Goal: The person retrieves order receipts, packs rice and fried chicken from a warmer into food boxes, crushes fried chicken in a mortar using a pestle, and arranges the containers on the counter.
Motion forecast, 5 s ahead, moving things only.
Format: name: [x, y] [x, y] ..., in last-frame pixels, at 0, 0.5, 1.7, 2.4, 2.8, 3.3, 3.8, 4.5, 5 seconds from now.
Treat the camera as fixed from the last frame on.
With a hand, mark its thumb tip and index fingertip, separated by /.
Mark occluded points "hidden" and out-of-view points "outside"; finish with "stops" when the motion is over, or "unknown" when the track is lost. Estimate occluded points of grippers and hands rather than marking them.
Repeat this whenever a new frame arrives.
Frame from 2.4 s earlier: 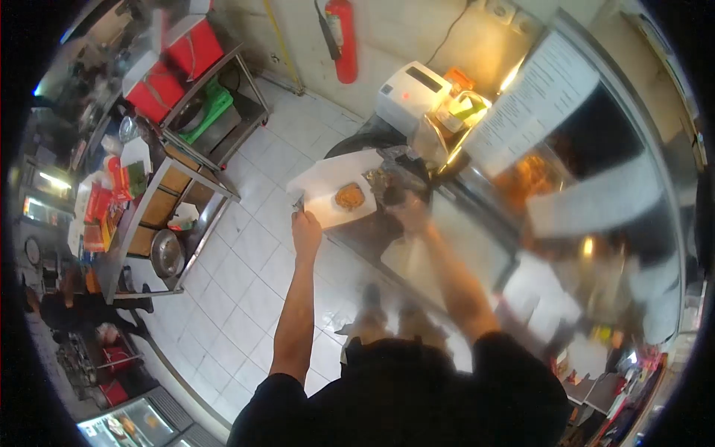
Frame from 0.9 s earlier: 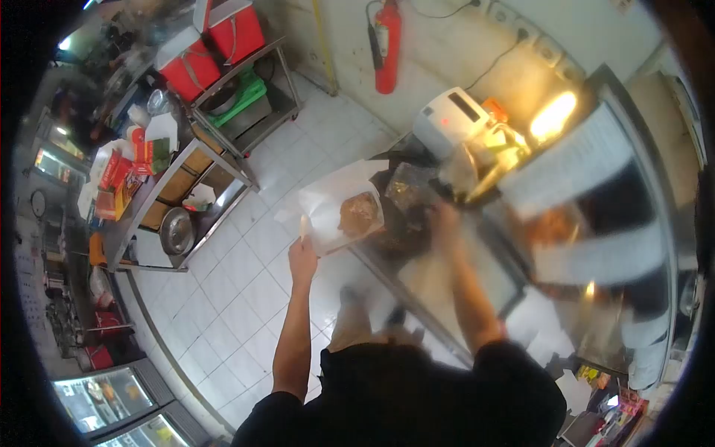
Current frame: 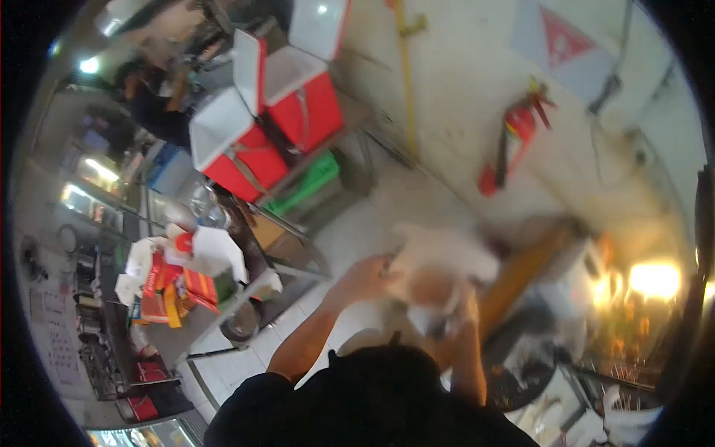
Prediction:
white takeaway box with fried chicken: [438, 272] [425, 210] [431, 246] [450, 382] [483, 446] outside outside outside outside
paper-wrapped rice portion: hidden hidden [289, 106] [435, 196] outside outside outside outside outside
red cooler lid: [249, 72] [254, 77] [216, 128] stops
left hand: [397, 275]/[389, 265] [295, 64]/[290, 66] [294, 121]/[300, 113] [415, 181]/[435, 162] [466, 423]/[489, 409] outside outside outside outside
right hand: [459, 271]/[444, 267] [437, 217]/[441, 218] [438, 243]/[437, 248] [429, 392]/[437, 381] [472, 434]/[483, 426] outside outside outside/[573, 446] outside

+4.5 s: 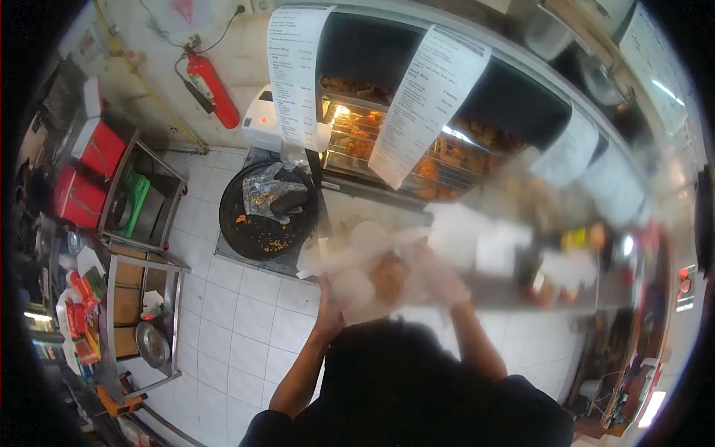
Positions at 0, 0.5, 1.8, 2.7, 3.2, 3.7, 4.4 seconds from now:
white takeaway box with fried chicken: [374, 279] [487, 297] [534, 280] stops
paper-wrapped rice portion: [353, 288] [467, 300] [520, 285] stops
long printed order receipt: [430, 103] [430, 103] [429, 92] [424, 132] [424, 121] [424, 122] [418, 150]
left hand: [349, 296]/[339, 272] [467, 312]/[470, 283] [364, 96]/[385, 100] [367, 194]/[371, 193] [375, 169]/[382, 167] [357, 166]/[383, 169] [351, 210]/[380, 197]
right hand: [415, 268]/[413, 250] [488, 303]/[489, 293] [454, 350]/[469, 346] [436, 360]/[438, 357] [435, 363]/[440, 357] [441, 358]/[439, 353] [441, 349]/[446, 346]

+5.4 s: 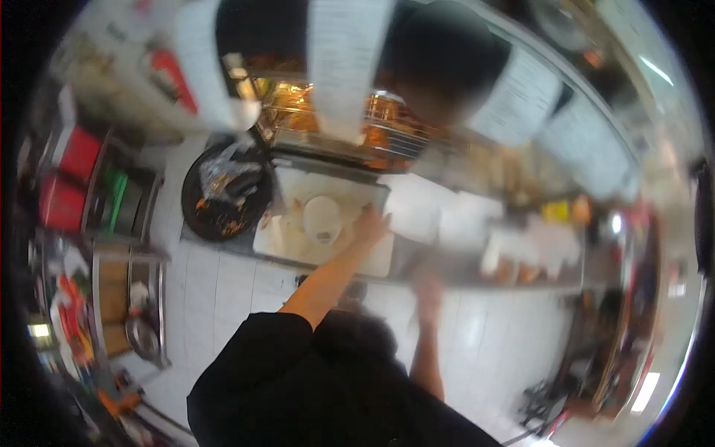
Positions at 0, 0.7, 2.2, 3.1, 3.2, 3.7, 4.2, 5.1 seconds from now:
large fried chicken piece: hidden hidden hidden hidden hidden [317, 81] [318, 134] [316, 188]
left hand: [391, 217]/[370, 204] [275, 323]/[275, 324] [275, 318]/[277, 323] [278, 309]/[281, 309] [280, 307]/[282, 306] [271, 308]/[274, 308] [266, 299]/[270, 301] [265, 294]/[268, 296]
right hand: [420, 280]/[420, 269] [281, 147]/[278, 123] [324, 131]/[345, 111] [294, 126]/[294, 110] [295, 94]/[299, 83] [322, 72]/[322, 64] [342, 134]/[329, 122] [317, 199]/[318, 184]

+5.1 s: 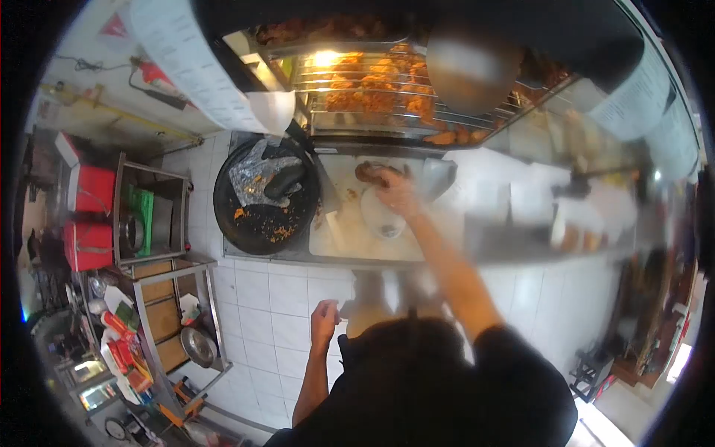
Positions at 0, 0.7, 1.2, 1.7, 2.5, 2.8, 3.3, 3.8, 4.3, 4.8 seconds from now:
large fried chicken piece: [374, 174] [392, 185] [432, 194] [455, 203] [408, 173] [402, 182] [259, 208] [258, 217] [244, 207] [245, 201]
left hand: [334, 304]/[337, 304] [322, 302]/[325, 301] [335, 293]/[337, 292] [344, 295]/[345, 294] [314, 318]/[317, 315] [307, 322]/[311, 320] [313, 317]/[314, 311] [297, 337]/[300, 335] [291, 334]/[291, 329] [281, 325]/[284, 322]
right hand: [378, 187]/[375, 169] [405, 202]/[395, 166] [448, 206]/[446, 181] [470, 213]/[467, 189] [397, 174]/[397, 169] [407, 191]/[402, 174] [254, 217]/[255, 203] [259, 230]/[251, 212] [235, 221]/[227, 209] [232, 199]/[227, 191]

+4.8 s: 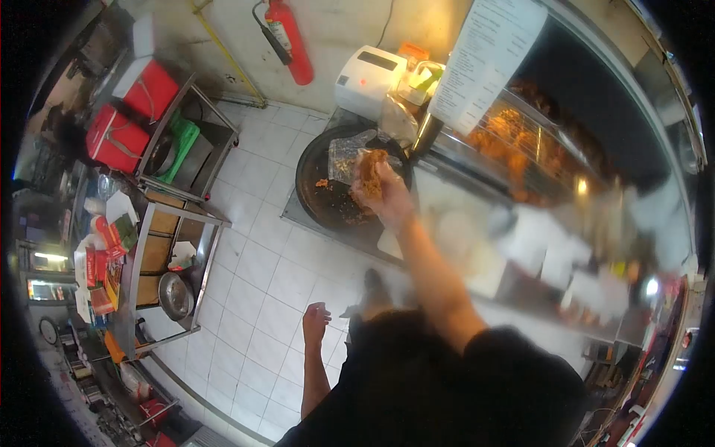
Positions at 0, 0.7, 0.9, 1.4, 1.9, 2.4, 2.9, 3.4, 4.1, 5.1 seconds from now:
black stone pestle: [385, 149] [385, 149] [385, 149] [385, 149] [385, 149] [385, 149] [379, 175] [425, 173] [581, 263] [563, 270]
large fried chicken piece: [370, 173] [362, 196] [370, 198] [532, 242] [563, 270] [569, 269] stops
left hand: [321, 306]/[323, 304] [316, 313]/[318, 312] [331, 305]/[333, 303] [363, 319]/[361, 319] [406, 305]/[402, 306] [364, 341]/[361, 343] [357, 315]/[358, 312] [409, 302]/[406, 300] [538, 287]/[538, 284] [542, 283]/[540, 281]
right hand: [380, 164]/[371, 155] [366, 190]/[368, 182] [373, 213]/[380, 196] [537, 255]/[527, 243] [564, 280]/[562, 278] [568, 271]/[571, 264] [387, 187]/[384, 166] [445, 194]/[452, 171] [583, 268]/[591, 258] [569, 273]/[570, 265]

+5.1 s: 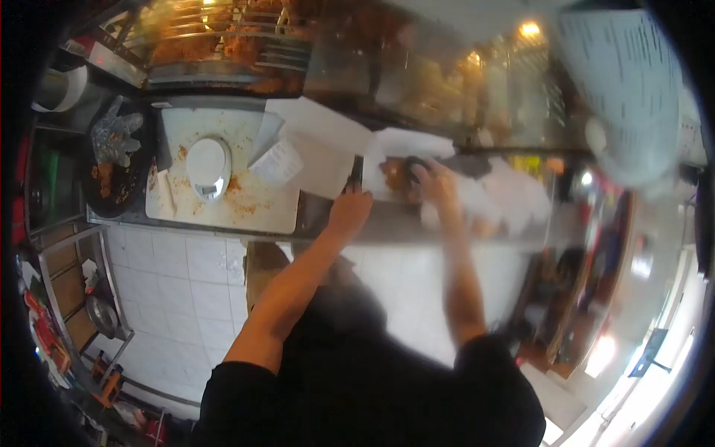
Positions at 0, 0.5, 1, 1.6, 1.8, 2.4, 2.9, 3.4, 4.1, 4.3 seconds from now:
black stone pestle: [414, 172] [439, 165] [393, 170] [421, 154] [396, 170] [433, 165] [440, 169] [197, 171] hidden hidden
left hand: [364, 200]/[361, 198] [368, 205]/[364, 203] [368, 207]/[364, 204] [371, 198]/[367, 197] [373, 198]/[368, 194] [372, 199]/[369, 194] [377, 203]/[374, 196] [222, 267]/[221, 261] [335, 213]/[341, 203] [368, 184]/[375, 175]
right hand: [417, 176]/[418, 165] [443, 173]/[446, 159] [394, 173]/[400, 166] [422, 157]/[427, 149] [397, 172]/[402, 167] [439, 163]/[439, 158] [449, 181]/[451, 168] [199, 177]/[206, 160] [378, 224]/[385, 212] [433, 271]/[437, 264]

